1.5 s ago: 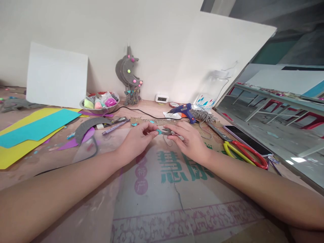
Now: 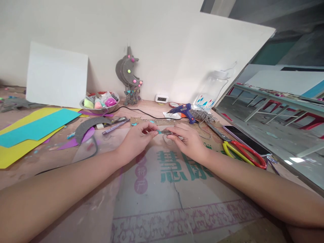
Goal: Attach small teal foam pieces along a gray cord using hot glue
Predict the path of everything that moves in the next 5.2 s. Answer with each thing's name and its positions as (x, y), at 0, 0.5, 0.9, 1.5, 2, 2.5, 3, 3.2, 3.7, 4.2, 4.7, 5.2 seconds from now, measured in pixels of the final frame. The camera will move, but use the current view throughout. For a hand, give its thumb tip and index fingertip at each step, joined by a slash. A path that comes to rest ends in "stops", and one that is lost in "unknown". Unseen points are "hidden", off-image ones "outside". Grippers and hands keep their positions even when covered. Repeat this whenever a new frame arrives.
small teal foam piece: (160, 132) (160, 133) (159, 130) (159, 131) (159, 131) (159, 130) (164, 136) (166, 139) (164, 138) (162, 134) (161, 133) (160, 132)
pink thread snips: (171, 133) (171, 134) (171, 132) (171, 133) (171, 133) (172, 130) (178, 132) (176, 133) (177, 136) stops
left hand: (156, 132)/(158, 132) (156, 132)/(158, 132) (156, 131)/(158, 131) (155, 132)/(158, 132) (155, 132)/(158, 133) (155, 132)/(158, 132) (159, 137)/(162, 137) (160, 139)/(163, 141) (162, 136)/(161, 144) (160, 134)/(161, 141) (160, 133)/(159, 138) (159, 132)/(160, 136)
right hand: (169, 137)/(164, 130) (169, 136)/(165, 131) (169, 136)/(166, 130) (168, 137)/(165, 130) (169, 137)/(164, 130) (170, 134)/(166, 128) (168, 132)/(168, 139) (167, 135)/(171, 144) (165, 137)/(167, 143) (166, 136)/(165, 139) stops

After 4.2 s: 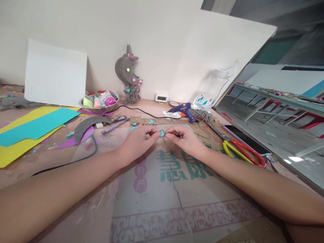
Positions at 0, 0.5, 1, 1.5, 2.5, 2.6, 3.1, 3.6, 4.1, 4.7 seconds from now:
small teal foam piece: (162, 134) (160, 132) (159, 131) (155, 126) (155, 126) (156, 128) (157, 130) (158, 130) (157, 129) (162, 134)
pink thread snips: (177, 134) (177, 135) (177, 135) (184, 118) (168, 131) (167, 132) (167, 133) (167, 133) (170, 128) (176, 134)
left hand: (160, 133)/(160, 140) (160, 133)/(159, 137) (159, 131)/(159, 135) (154, 126)/(154, 131) (155, 125)/(153, 132) (155, 127)/(153, 134) (156, 129)/(154, 135) (157, 130)/(155, 135) (157, 129)/(155, 135) (161, 134)/(160, 138)
right hand: (166, 135)/(165, 138) (166, 134)/(165, 137) (165, 134)/(166, 137) (182, 119)/(176, 110) (167, 134)/(162, 127) (166, 135)/(162, 126) (166, 136)/(161, 128) (167, 135)/(161, 131) (169, 132)/(165, 126) (165, 135)/(164, 134)

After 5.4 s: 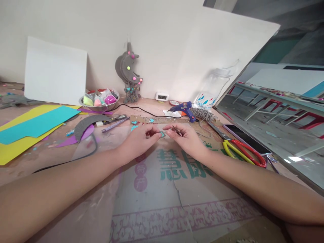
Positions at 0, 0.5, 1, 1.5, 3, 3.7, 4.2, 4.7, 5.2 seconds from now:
left hand: (161, 134)/(160, 139) (160, 134)/(159, 139) (160, 133)/(159, 137) (161, 133)/(158, 140) (156, 132)/(156, 131) (155, 131)/(158, 129) (160, 131)/(163, 135) (160, 133)/(159, 139) (161, 133)/(161, 137)
right hand: (167, 131)/(164, 130) (171, 126)/(173, 131) (164, 134)/(164, 137) (165, 135)/(164, 138) (165, 131)/(167, 135) (166, 132)/(166, 135) (166, 132)/(167, 135) (166, 132)/(166, 134) (165, 136)/(164, 137)

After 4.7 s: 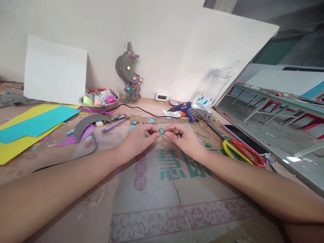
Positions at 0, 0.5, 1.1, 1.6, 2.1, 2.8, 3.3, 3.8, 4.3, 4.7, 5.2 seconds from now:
pink thread snips: (177, 134) (175, 136) (175, 136) (175, 137) (175, 136) (175, 136) (174, 136) (162, 152) stops
gray cord: hidden hidden hidden hidden hidden hidden hidden (169, 135) (169, 135) (169, 135) (180, 131)
left hand: (160, 133)/(159, 139) (161, 133)/(161, 137) (159, 130)/(160, 135) (161, 132)/(160, 138) (160, 131)/(161, 135) (159, 130)/(161, 132) (159, 132)/(161, 134) (156, 129)/(158, 128) (157, 130)/(158, 128) (159, 131)/(158, 133) (158, 127)/(154, 130)
right hand: (166, 132)/(166, 133) (165, 136)/(164, 137) (163, 136)/(162, 137) (164, 135)/(163, 137) (164, 134)/(164, 136) (164, 136)/(163, 137) (163, 136)/(163, 136) (169, 140)/(165, 137) (180, 130)/(182, 133) (182, 132)/(181, 134) (183, 133)/(182, 135)

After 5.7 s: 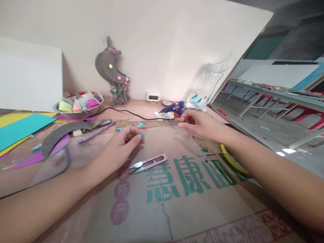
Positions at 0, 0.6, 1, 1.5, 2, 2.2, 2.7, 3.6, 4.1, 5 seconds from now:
small teal foam piece: (143, 136) (144, 137) (145, 141) (147, 142) (153, 143) (152, 146) (146, 138) (145, 137) (146, 138) (146, 142)
pink thread snips: (149, 163) (149, 163) (149, 163) (149, 163) (149, 163) (149, 163) (148, 163) (162, 136) (162, 137) (161, 140)
gray cord: (180, 127) (176, 155) (177, 168) stops
left hand: (143, 134)/(141, 138) (143, 136)/(142, 138) (146, 139)/(146, 139) (145, 140)/(147, 136) (148, 141)/(154, 140) (146, 144)/(156, 143) (144, 140)/(144, 141) (143, 138)/(143, 135) (140, 140)/(143, 139) (142, 145)/(144, 143)
right hand: (179, 125)/(181, 125) (189, 170)/(185, 173) (177, 123)/(177, 125) (173, 126)/(169, 120) (154, 142)/(157, 148) (154, 144)/(158, 151) (152, 159)/(153, 150) (164, 140)/(157, 131) (164, 142)/(162, 134) (163, 145)/(161, 138)

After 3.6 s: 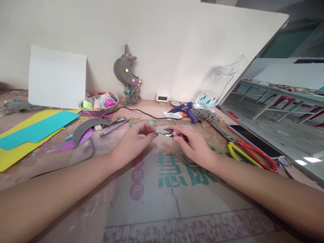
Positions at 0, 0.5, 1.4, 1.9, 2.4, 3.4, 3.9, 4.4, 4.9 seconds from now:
left hand: (156, 134)/(156, 132) (153, 136)/(156, 135) (155, 140)/(157, 138) stops
right hand: (174, 137)/(168, 128) (174, 139)/(172, 131) (173, 141)/(171, 135) stops

